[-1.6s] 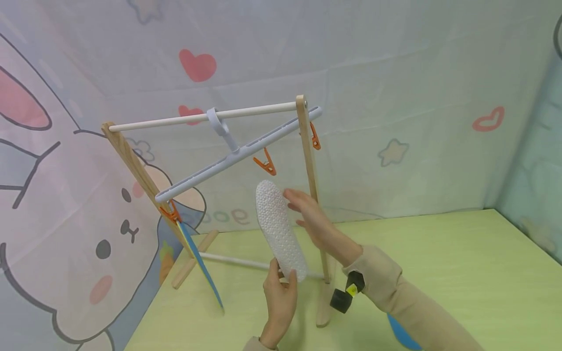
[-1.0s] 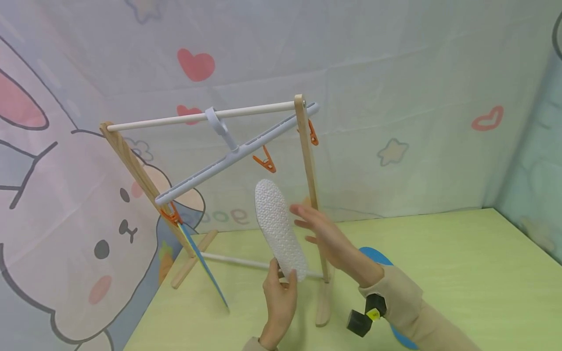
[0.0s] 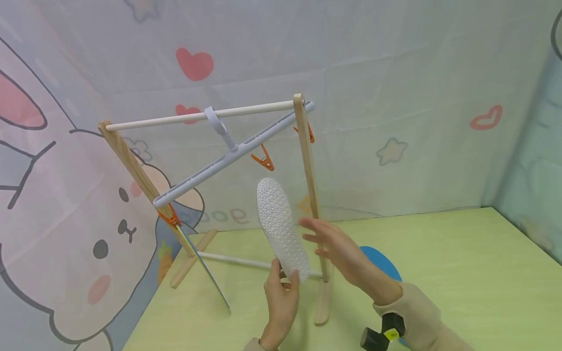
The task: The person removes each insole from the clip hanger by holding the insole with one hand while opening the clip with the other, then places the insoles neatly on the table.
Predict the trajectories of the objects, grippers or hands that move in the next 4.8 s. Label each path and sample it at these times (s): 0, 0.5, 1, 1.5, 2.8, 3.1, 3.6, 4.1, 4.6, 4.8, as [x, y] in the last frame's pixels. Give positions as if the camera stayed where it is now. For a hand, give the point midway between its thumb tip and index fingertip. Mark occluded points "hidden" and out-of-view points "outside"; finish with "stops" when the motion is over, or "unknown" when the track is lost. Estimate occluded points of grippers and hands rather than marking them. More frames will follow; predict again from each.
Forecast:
white textured insole: [281, 229] [282, 228] [284, 227] [293, 225] [333, 230] [341, 231] [353, 235] [357, 241] [357, 248] [360, 251]
left hand: [291, 258] [292, 259] [294, 259] [303, 259] [332, 265] [336, 267] [347, 272] [351, 273] [354, 272] [356, 272]
right hand: [302, 219] [309, 224] [317, 225] [331, 224] [375, 218] [386, 216] [390, 216] [393, 216] [388, 218] [385, 219]

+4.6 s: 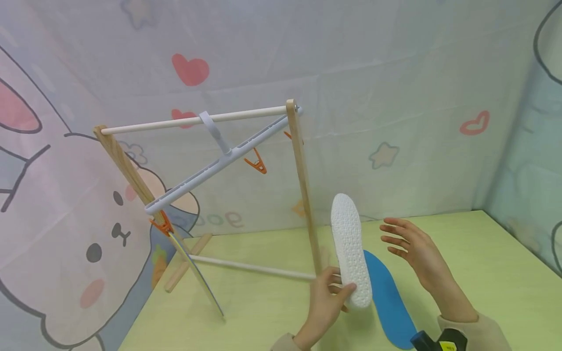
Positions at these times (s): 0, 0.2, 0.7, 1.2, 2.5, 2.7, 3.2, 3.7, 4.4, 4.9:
white textured insole: [350, 250] [353, 253] [362, 258] [367, 267] [376, 273] [377, 273] [380, 278] [380, 281] [379, 286] [379, 289]
left hand: [347, 274] [349, 274] [356, 277] [362, 282] [369, 285] [369, 285] [372, 288] stops

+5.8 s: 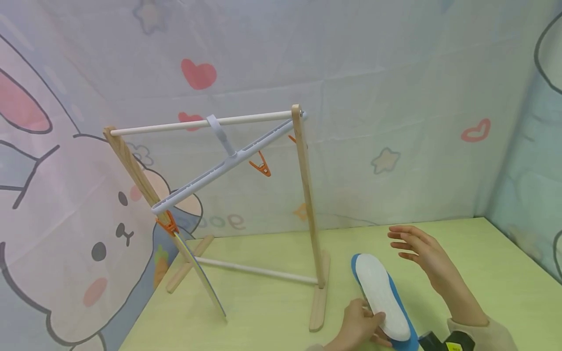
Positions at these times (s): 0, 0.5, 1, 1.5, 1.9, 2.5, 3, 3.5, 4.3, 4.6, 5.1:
left hand: [373, 303] [371, 306] [372, 306] [374, 310] [375, 311] [365, 298] [345, 281] [338, 277] [321, 265] [310, 256] [295, 244]
right hand: [383, 227] [385, 227] [388, 225] [387, 225] [384, 226] [378, 230] [372, 234] [370, 237] [361, 244] [358, 247] [354, 250]

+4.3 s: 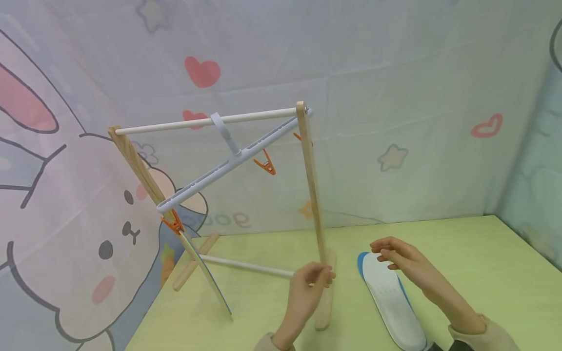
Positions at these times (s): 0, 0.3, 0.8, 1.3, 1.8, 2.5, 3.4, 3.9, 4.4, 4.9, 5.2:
left hand: [327, 264] [316, 255] [300, 243] [286, 240] [275, 239] [249, 236] [204, 243] [189, 244] [188, 244] [193, 245] [197, 247]
right hand: [368, 243] [364, 246] [360, 249] [358, 251] [355, 255] [346, 256] unknown

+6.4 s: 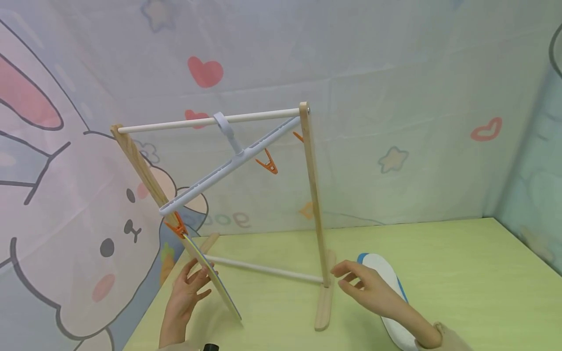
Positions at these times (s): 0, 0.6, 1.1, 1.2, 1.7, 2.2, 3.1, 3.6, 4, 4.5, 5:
blue and beige insole: [213, 277] [221, 279] [228, 283] [228, 283] [231, 284] [232, 285] [233, 284] [232, 284] [233, 284] [233, 286] [235, 288]
left hand: [207, 257] [219, 262] [222, 265] [223, 265] [225, 266] stops
right hand: [329, 272] [315, 270] [294, 262] [290, 261] [280, 256] [271, 253] [246, 246] [233, 246] [223, 246] [211, 246] [202, 242]

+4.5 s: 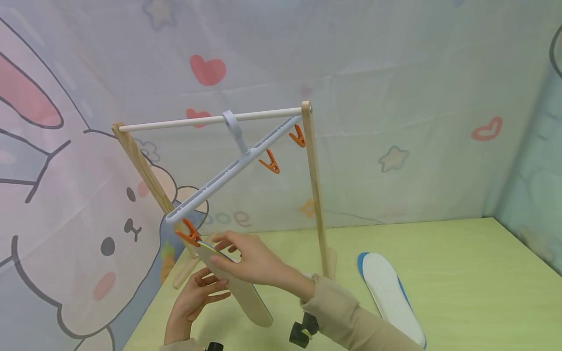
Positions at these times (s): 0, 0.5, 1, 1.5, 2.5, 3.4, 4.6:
left hand: [228, 267] [229, 267] [229, 268] [231, 268] [233, 268] [235, 269] [240, 273]
right hand: [214, 245] [206, 242] [200, 239] stops

